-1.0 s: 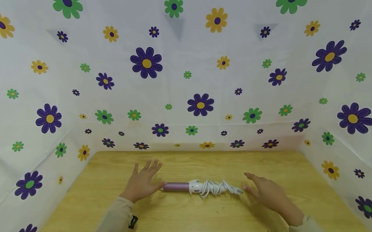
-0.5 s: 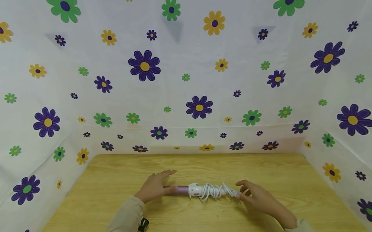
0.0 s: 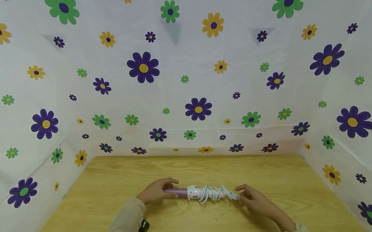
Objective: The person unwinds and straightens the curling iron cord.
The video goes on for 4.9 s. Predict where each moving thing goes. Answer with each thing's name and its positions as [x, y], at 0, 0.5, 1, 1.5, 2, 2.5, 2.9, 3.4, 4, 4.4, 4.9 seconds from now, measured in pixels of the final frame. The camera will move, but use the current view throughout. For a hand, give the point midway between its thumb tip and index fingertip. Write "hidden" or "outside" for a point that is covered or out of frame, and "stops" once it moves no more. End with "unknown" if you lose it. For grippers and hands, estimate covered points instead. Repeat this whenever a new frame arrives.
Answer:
right hand: [234, 191] [234, 190] [234, 187] [236, 182] [234, 183] [230, 186] [229, 187] [235, 182] [231, 188] stops

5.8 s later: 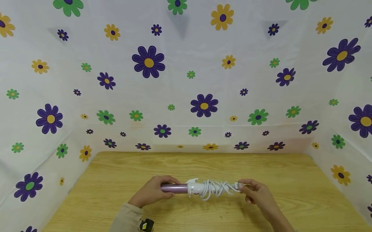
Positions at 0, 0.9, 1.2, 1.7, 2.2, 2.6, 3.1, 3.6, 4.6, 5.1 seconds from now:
pink and white curling iron with cord: [196, 188] [196, 190] [195, 185] [197, 185] [197, 186] [198, 184] [199, 182] stops
left hand: [179, 187] [180, 187] [178, 183] [181, 184] [183, 187] [185, 184] [184, 183] stops
right hand: [237, 181] [233, 189] [234, 184] [234, 182] [235, 179] [237, 177] [238, 176] [236, 175] [226, 184] [236, 180]

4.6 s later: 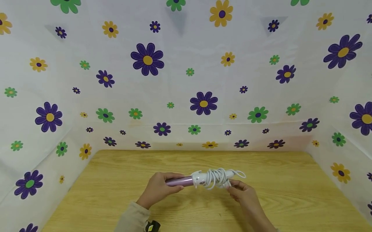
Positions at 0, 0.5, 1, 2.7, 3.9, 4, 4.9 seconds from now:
pink and white curling iron with cord: [199, 179] [198, 179] [198, 181] [190, 177] stops
left hand: [186, 179] [184, 179] [184, 181] [175, 178] stops
right hand: [225, 182] [236, 177] [248, 172] unknown

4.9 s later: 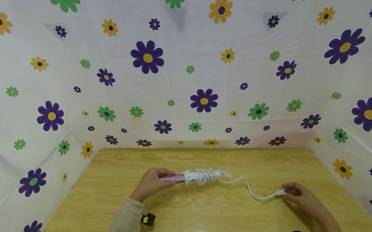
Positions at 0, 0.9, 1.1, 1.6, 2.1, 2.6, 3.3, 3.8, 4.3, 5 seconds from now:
right hand: [280, 187] [267, 175] [253, 173] [235, 179] [240, 174] [251, 173] [261, 175] [271, 171] [284, 177] [285, 180]

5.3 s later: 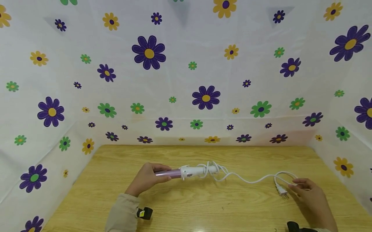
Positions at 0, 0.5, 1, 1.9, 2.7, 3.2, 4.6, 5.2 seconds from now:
right hand: [289, 180] [282, 171] [255, 167] [229, 178] [235, 166] [255, 178] [228, 173] [232, 179]

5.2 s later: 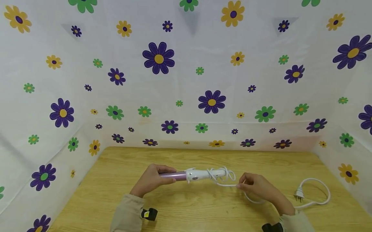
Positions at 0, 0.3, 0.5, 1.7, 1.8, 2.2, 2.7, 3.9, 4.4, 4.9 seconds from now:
right hand: [237, 183] [240, 178] [243, 173] [270, 185] [268, 183] [253, 174] [224, 177] [240, 174] [244, 169] [263, 178]

